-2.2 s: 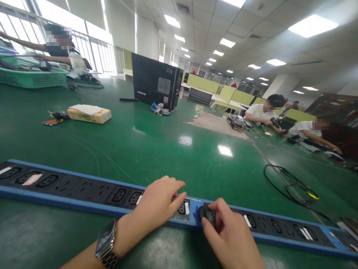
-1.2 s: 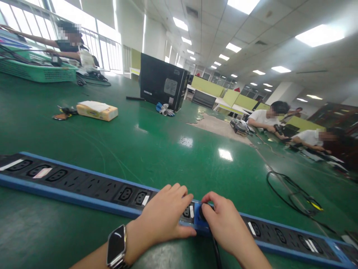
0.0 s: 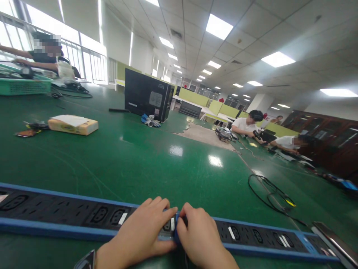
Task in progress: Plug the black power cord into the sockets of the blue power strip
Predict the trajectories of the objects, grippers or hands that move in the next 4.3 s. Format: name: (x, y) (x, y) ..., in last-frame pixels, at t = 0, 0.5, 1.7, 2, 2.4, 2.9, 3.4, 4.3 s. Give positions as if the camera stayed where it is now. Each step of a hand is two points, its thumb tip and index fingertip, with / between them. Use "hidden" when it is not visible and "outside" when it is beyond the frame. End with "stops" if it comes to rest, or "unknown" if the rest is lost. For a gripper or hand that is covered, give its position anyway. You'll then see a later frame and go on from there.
black power cord with plug: (184, 223) (186, 222) (255, 236) (265, 233) (235, 232) (230, 232) (230, 225) (273, 229)
right hand: (184, 217)/(182, 219) (183, 216)/(182, 222) (254, 225)/(250, 226) (263, 223)/(259, 227) (234, 219)/(231, 228) (228, 215)/(228, 227) (225, 217)/(227, 228) (275, 232)/(271, 224)

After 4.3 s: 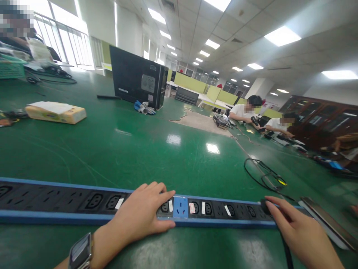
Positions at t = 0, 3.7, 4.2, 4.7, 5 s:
black power cord with plug: (266, 207) hidden (292, 210) (260, 210) (231, 209)

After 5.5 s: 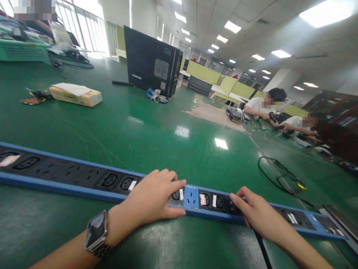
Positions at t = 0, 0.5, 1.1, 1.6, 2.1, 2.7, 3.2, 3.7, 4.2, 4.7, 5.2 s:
black power cord with plug: (236, 205) (231, 204) (236, 207) (235, 206) (262, 198) (196, 197) (192, 204) (235, 211) (276, 217) (241, 206) (237, 204)
left hand: (182, 213)/(186, 184) (181, 214)/(186, 184) (182, 213)/(186, 184) (182, 214)/(186, 185) (182, 212)/(185, 185) (183, 215)/(188, 184) (186, 208)/(201, 198) (183, 210)/(197, 191) (183, 209)/(194, 198) stops
right hand: (231, 193)/(236, 204) (228, 195)/(236, 204) (236, 204)/(242, 215) (240, 207)/(234, 224) (275, 203)/(274, 220) (200, 199)/(191, 213) (196, 200)/(183, 221) unknown

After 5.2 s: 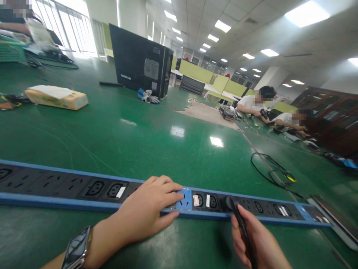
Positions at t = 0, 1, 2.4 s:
black power cord with plug: (230, 204) (232, 207) (296, 199)
right hand: (235, 206)/(233, 228) (236, 205)/(241, 237) (295, 206)/(285, 223)

